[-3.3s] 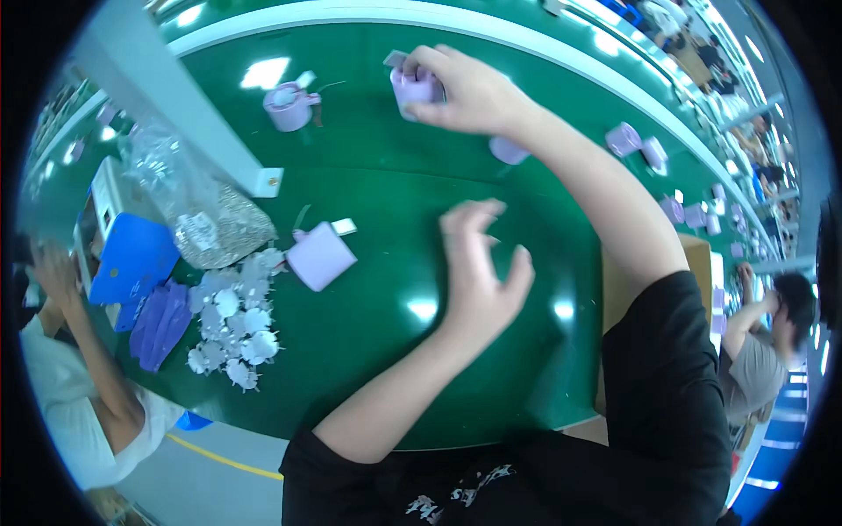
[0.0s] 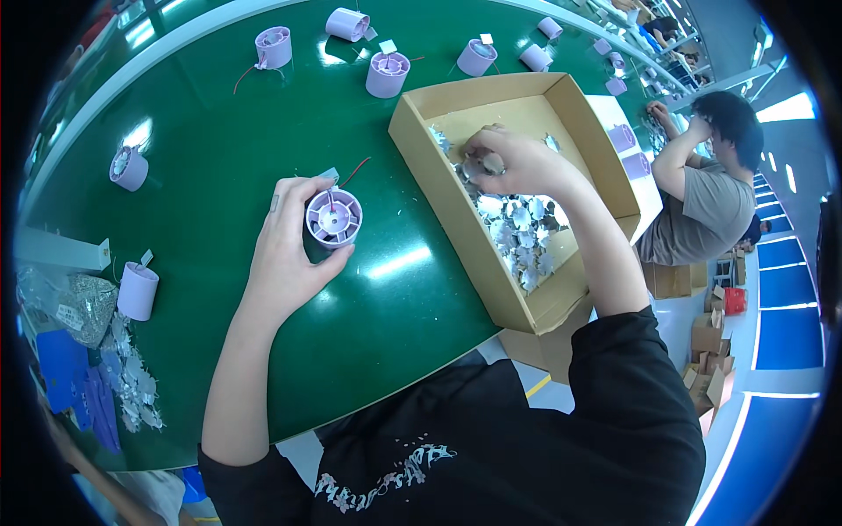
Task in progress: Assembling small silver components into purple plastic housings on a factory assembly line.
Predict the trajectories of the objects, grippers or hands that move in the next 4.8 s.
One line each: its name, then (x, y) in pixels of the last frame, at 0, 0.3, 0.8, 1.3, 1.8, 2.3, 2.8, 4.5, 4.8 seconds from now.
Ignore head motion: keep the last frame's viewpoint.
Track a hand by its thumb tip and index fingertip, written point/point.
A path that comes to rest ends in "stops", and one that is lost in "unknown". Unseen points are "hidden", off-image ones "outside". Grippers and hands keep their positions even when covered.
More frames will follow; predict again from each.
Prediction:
purple cylindrical housing: (333, 218) (333, 220) (334, 219) (340, 217) (339, 219) (332, 221) (148, 168) hidden hidden
purple cylindrical housing: (272, 49) (272, 49) (272, 49) (272, 49) (272, 49) (272, 49) (272, 49) (290, 237) (311, 237)
round silver metal plate: (492, 163) (472, 143) (337, 219) (342, 215) (338, 215) (334, 220) (139, 161) hidden hidden
left hand: (343, 246)/(327, 182) (339, 248)/(328, 185) (347, 245)/(330, 180) (346, 247)/(332, 181) (345, 247)/(331, 182) (347, 243)/(326, 205) (147, 123)/(133, 135) (339, 246)/(315, 183) (317, 266)/(303, 206)
right hand: (475, 180)/(467, 155) (480, 162)/(469, 127) (360, 234)/(340, 201) (367, 231)/(369, 198) (366, 225)/(360, 195) (362, 234)/(354, 212) (373, 228)/(368, 206) unknown

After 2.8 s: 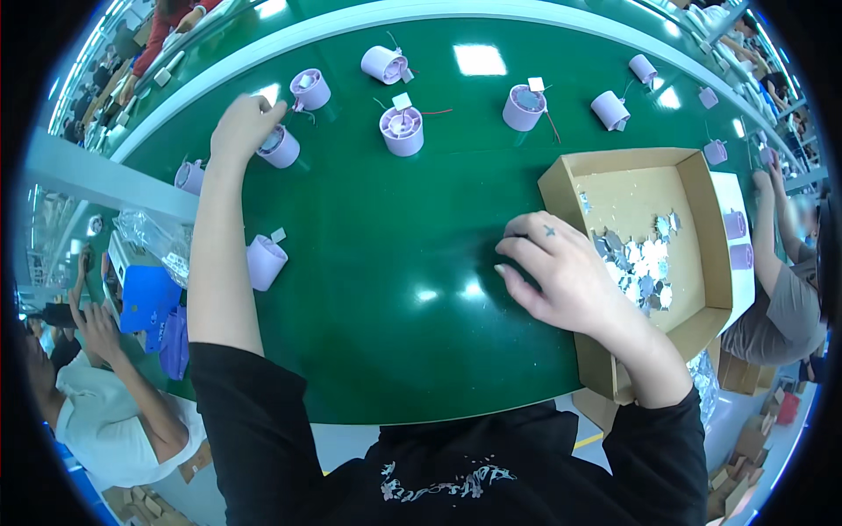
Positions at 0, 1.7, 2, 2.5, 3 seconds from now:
purple cylindrical housing: (309, 89) (422, 243) (447, 255) stops
left hand: (282, 106)/(265, 113) (465, 275)/(456, 213) (440, 286)/(442, 232) (449, 286)/(440, 228) (449, 286)/(439, 226)

